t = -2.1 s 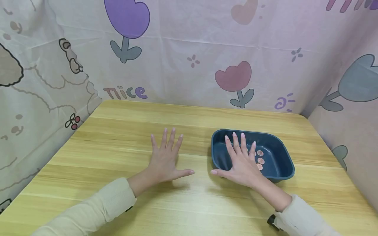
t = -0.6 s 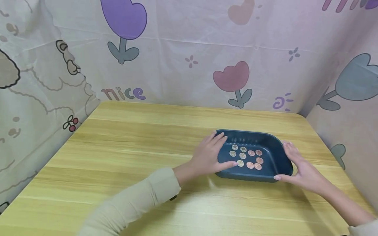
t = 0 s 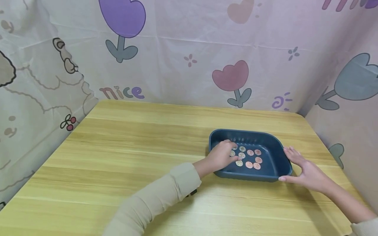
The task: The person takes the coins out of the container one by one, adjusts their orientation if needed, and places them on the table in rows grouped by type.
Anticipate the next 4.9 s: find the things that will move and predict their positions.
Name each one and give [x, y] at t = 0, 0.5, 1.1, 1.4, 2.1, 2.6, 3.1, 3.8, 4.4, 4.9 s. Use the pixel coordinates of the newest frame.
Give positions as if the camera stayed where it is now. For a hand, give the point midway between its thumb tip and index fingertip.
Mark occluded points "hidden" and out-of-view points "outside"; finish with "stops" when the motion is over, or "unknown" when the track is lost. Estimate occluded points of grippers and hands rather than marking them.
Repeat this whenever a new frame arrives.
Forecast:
gold coin: [239, 163] [239, 163] [239, 162] [240, 162] [240, 156] [227, 145] [199, 139] [192, 147] stops
left hand: [237, 154] [236, 162] [237, 163] [236, 164] [234, 156] [220, 145] [193, 141] [185, 150] [187, 142] [205, 133]

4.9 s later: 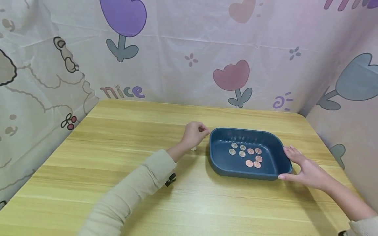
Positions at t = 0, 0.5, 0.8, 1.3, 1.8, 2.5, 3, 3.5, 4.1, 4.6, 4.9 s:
gold coin: [232, 151] [232, 151] [232, 151] [232, 151] [233, 153] [241, 148] [223, 139] [201, 136] [180, 146] stops
left hand: [206, 133] [228, 140] [233, 144] [230, 153] [231, 153] [236, 148] [218, 139] [196, 137] [174, 147] stops

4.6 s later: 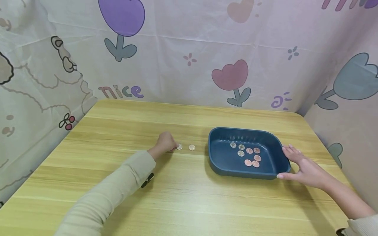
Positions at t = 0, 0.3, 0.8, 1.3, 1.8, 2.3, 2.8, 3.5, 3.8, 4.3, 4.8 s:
copper coin: [248, 163] [248, 163] [248, 163] [248, 163] [248, 163] [248, 163] [248, 163] [248, 163] [248, 163] [246, 156] [233, 149]
left hand: [171, 148] [172, 146] [190, 133] [213, 132] [231, 140] [245, 150] [246, 161] [244, 166] [241, 161] [241, 156] [225, 151]

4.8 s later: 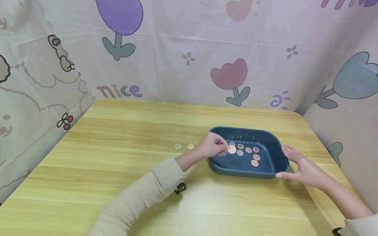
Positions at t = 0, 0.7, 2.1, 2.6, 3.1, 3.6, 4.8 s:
copper coin: [232, 149] [200, 151] [191, 161] stops
left hand: [224, 150] [194, 153] [189, 153] [212, 147] [236, 153] [251, 160] unknown

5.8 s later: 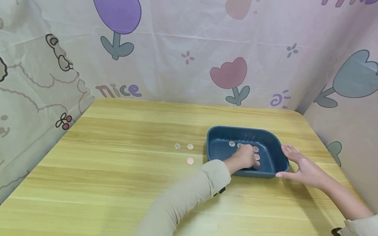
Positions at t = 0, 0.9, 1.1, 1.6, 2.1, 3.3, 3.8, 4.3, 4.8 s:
copper coin: [256, 165] [239, 151] [229, 147] [211, 149] [184, 152] [177, 160] stops
left hand: [252, 163] [233, 152] [224, 149] [205, 150] [178, 155] [169, 160] [189, 149] [217, 149] [241, 154]

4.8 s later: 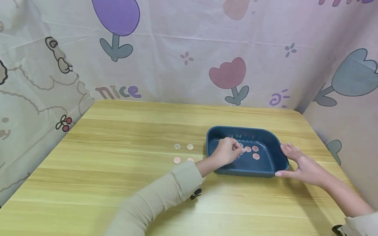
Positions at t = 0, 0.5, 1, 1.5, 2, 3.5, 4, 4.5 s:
copper coin: [256, 156] [256, 156] [256, 156] [257, 157] [260, 158] hidden [251, 154] [232, 146]
left hand: [240, 153] [253, 152] [258, 154] [257, 153] [258, 159] unknown

